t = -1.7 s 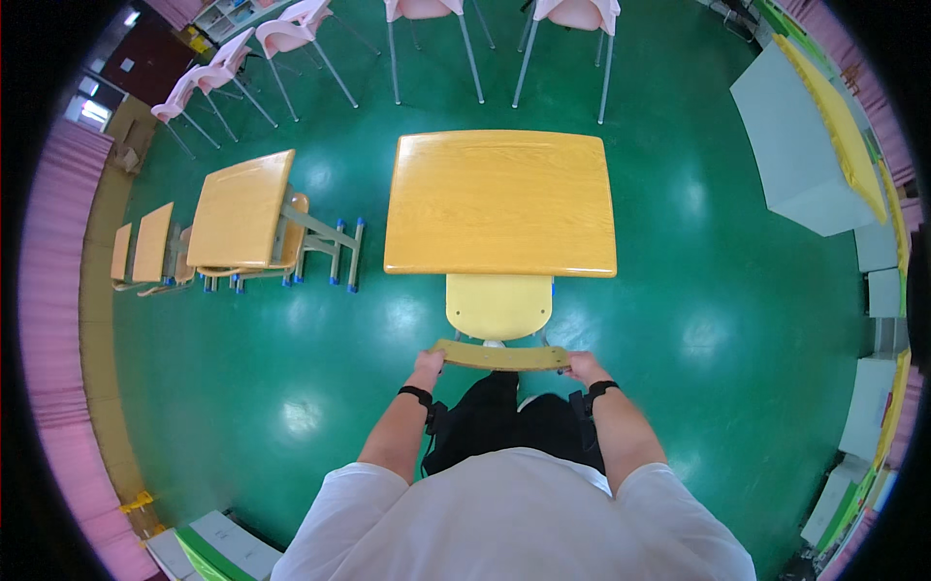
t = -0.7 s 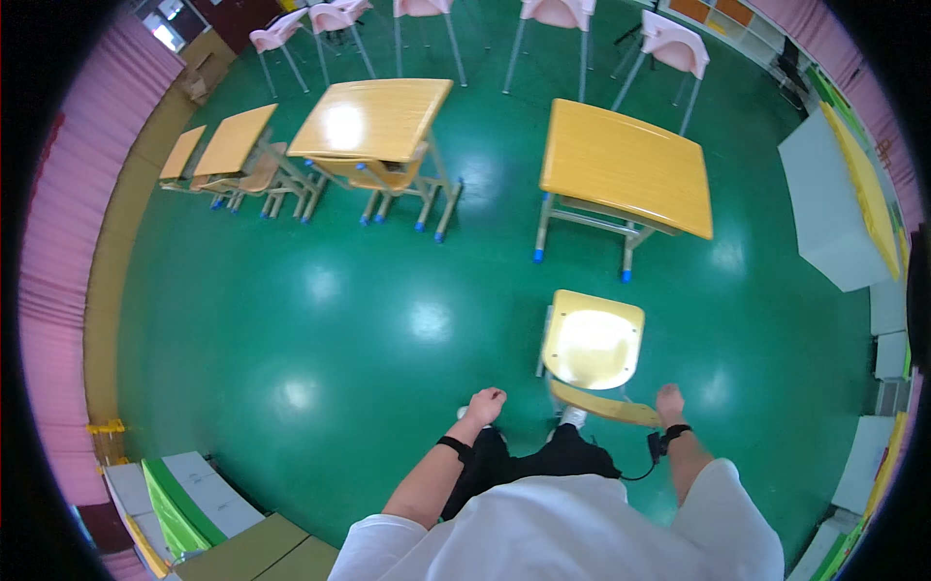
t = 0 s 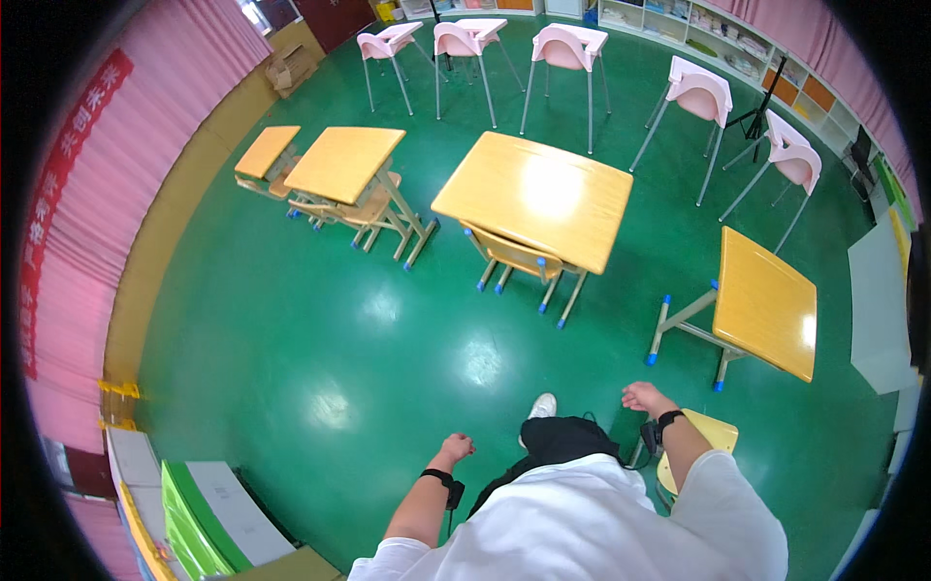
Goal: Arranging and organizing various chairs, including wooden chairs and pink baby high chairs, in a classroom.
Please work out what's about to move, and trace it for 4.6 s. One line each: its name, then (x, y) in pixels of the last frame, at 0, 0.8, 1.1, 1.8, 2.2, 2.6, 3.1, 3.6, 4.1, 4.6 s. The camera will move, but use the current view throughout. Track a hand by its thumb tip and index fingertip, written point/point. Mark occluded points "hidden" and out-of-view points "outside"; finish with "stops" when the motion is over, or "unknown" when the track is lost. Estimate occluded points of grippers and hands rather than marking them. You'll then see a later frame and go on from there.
orange-toned wooden chair: (516, 254) (524, 295) (513, 287) (464, 356) (461, 348) stops
light wooden chair: (364, 206) (364, 206) (364, 206) (364, 206) (364, 206) (364, 206) (364, 206) (344, 239) (309, 275) (310, 272)
left hand: (469, 441)/(470, 443) (478, 241)/(477, 256) (469, 256)/(472, 263) (398, 385)/(403, 391) (341, 365)/(346, 371) (281, 340)/(285, 345) (294, 227)/(301, 238) (289, 241)/(291, 246) (256, 291)/(261, 299) (220, 288)/(223, 292)
right hand: (626, 388)/(622, 393) (557, 269)/(549, 284) (546, 289)/(545, 297) (477, 428)/(476, 431) (368, 361)/(374, 375) (317, 301)/(319, 311) (347, 221)/(345, 234) (323, 261)/(321, 264) (272, 314)/(269, 326) (243, 277)/(242, 283)

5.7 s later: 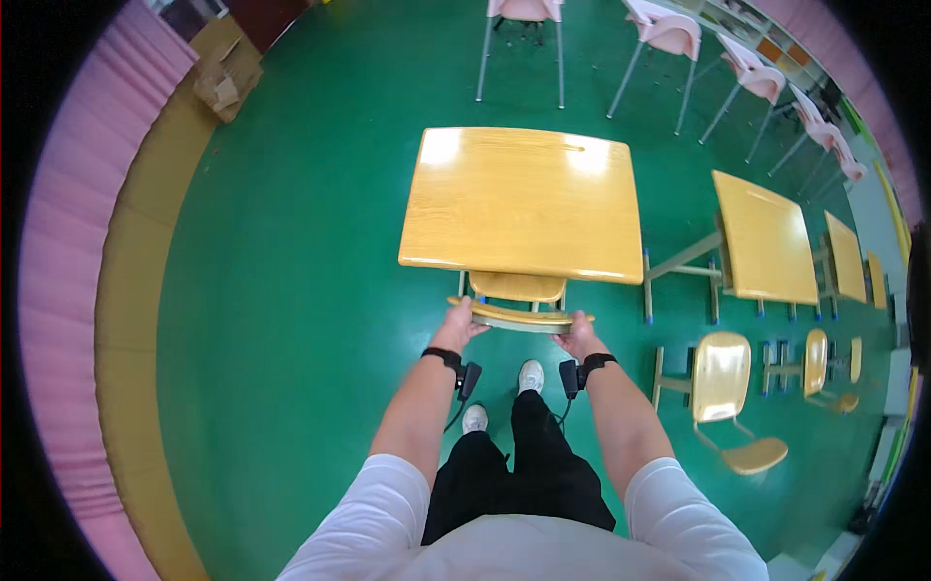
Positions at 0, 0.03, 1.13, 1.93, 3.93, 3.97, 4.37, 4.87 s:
glossy wooden chair: (518, 296) (519, 300) (504, 405) stops
left hand: (469, 296)/(477, 302) (469, 304)/(477, 309) (345, 483)/(346, 478) (261, 337)/(261, 338) outside outside outside outside
right hand: (574, 310)/(557, 317) (575, 318)/(559, 325) (552, 520)/(551, 517) (364, 293)/(366, 295) outside/(482, 2) outside/(486, 2) (502, 3)/(500, 8) (467, 9)/(466, 13)

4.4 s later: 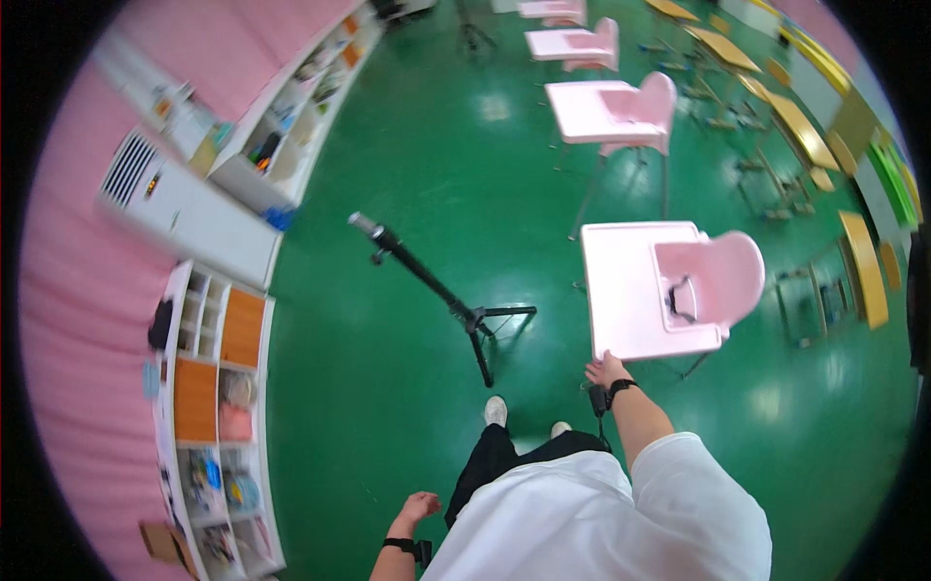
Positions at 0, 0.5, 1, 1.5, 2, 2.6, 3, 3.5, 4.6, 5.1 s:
pink baby high chair: (669, 293) (684, 319) (686, 337) (680, 340) (731, 339) (824, 391) (862, 411) (885, 421) hidden hidden
left hand: (431, 495)/(437, 496) (424, 381)/(426, 384) (572, 326)/(560, 333) (642, 277)/(634, 293) (712, 282)/(705, 295) (829, 329)/(820, 334) (869, 355)/(862, 359) (893, 375)/(889, 376) unknown
right hand: (607, 349)/(599, 355) (655, 403)/(643, 407) (659, 442)/(656, 447) (714, 393)/(697, 389) (761, 397)/(746, 404) (823, 443)/(820, 445) (859, 454)/(857, 458) (882, 458)/(880, 461) unknown

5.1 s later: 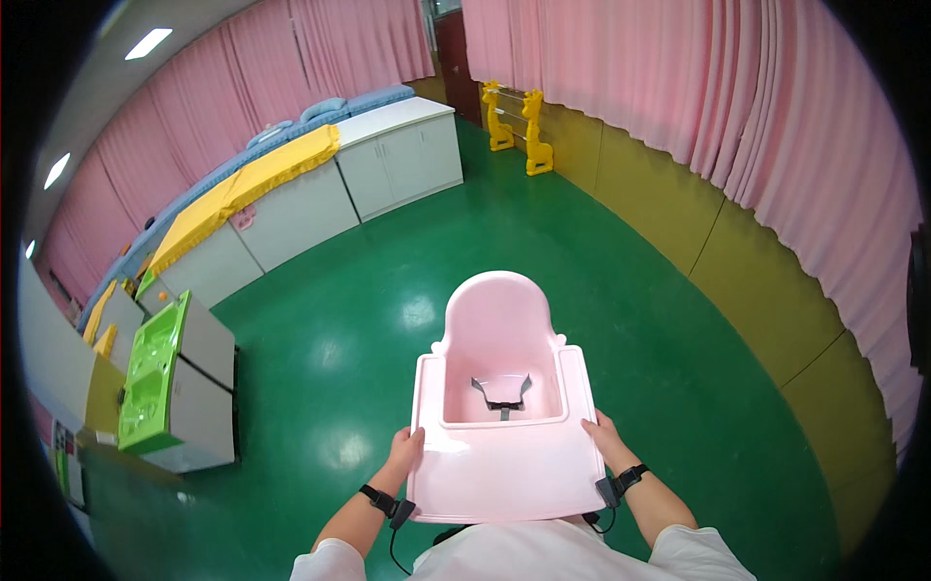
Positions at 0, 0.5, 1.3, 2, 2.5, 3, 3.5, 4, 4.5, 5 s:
pink baby high chair: (503, 405) (490, 240) (496, 144) (520, 124) (539, 128) (539, 134) (541, 131) (546, 123) (546, 123) hidden
left hand: (423, 430)/(426, 436) (432, 277)/(434, 284) (461, 166)/(461, 170) (497, 132)/(497, 136) (521, 130)/(520, 133) (523, 133)/(522, 137) (524, 132)/(523, 135) (523, 129)/(522, 128) (541, 137)/(538, 137) (553, 160)/(551, 162)
right hand: (581, 422)/(581, 410) (547, 261)/(547, 260) (531, 160)/(532, 161) (545, 141)/(547, 143) (556, 143)/(559, 148) (553, 148)/(556, 152) (551, 144)/(556, 149) (549, 137)/(555, 140) (487, 161)/(490, 164) (459, 179)/(462, 182)

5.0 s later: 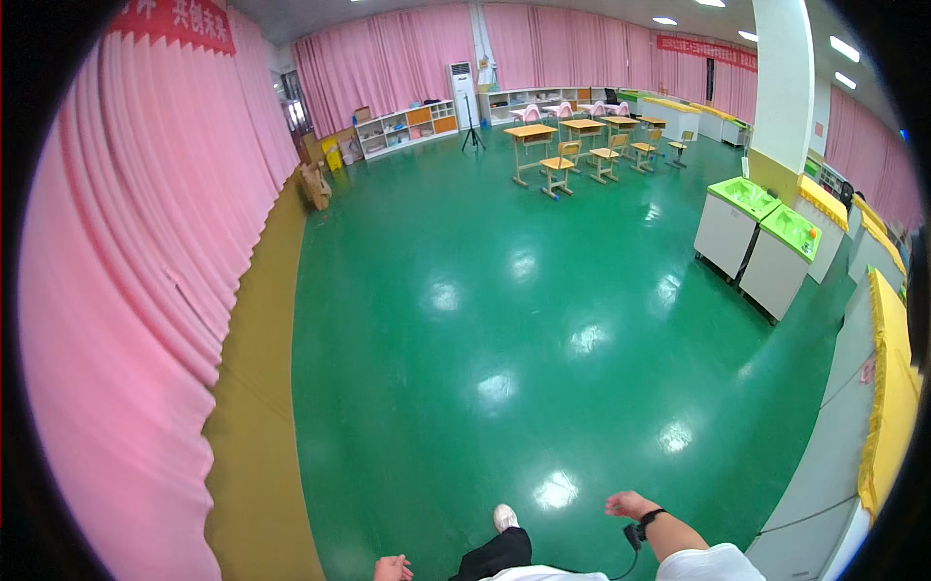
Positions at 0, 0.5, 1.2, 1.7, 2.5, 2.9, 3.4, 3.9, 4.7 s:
left hand: (403, 559)/(408, 564) (459, 358)/(463, 361) (396, 325)/(394, 330) (435, 208)/(435, 212) (419, 196)/(419, 198) (431, 164)/(431, 167) (422, 165)/(422, 166) (449, 136)/(449, 138) (472, 110)/(472, 112)
right hand: (615, 501)/(607, 502) (617, 375)/(611, 377) (532, 262)/(533, 268) (537, 242)/(535, 246) (505, 180)/(504, 183) (499, 164)/(498, 167) (488, 142)/(488, 144) (494, 137)/(494, 139) (499, 121)/(499, 123)

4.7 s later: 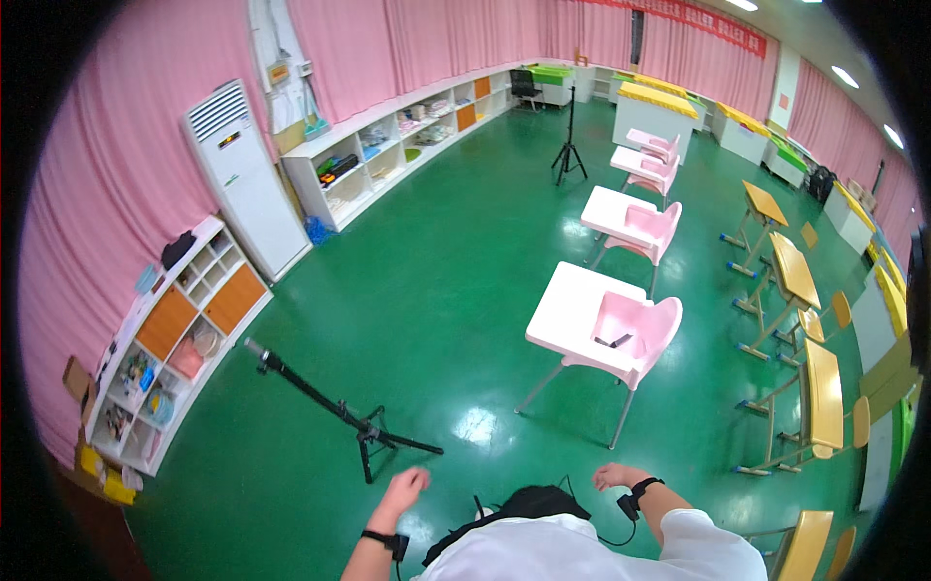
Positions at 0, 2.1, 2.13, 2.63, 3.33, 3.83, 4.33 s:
pink baby high chair: (607, 327) (613, 324) (614, 322) (626, 323) (667, 372) (682, 453) (672, 501)
left hand: (422, 478)/(425, 479) (598, 290)/(591, 302) (600, 290)/(592, 303) (622, 302)/(617, 308) (681, 349)/(676, 355) (700, 429)/(694, 432) (695, 464)/(689, 463)
right hand: (598, 476)/(595, 479) (562, 377)/(556, 390) (564, 375)/(558, 388) (569, 366)/(560, 373) (594, 392)/(587, 396) (602, 459)/(591, 461) (597, 499)/(585, 497)

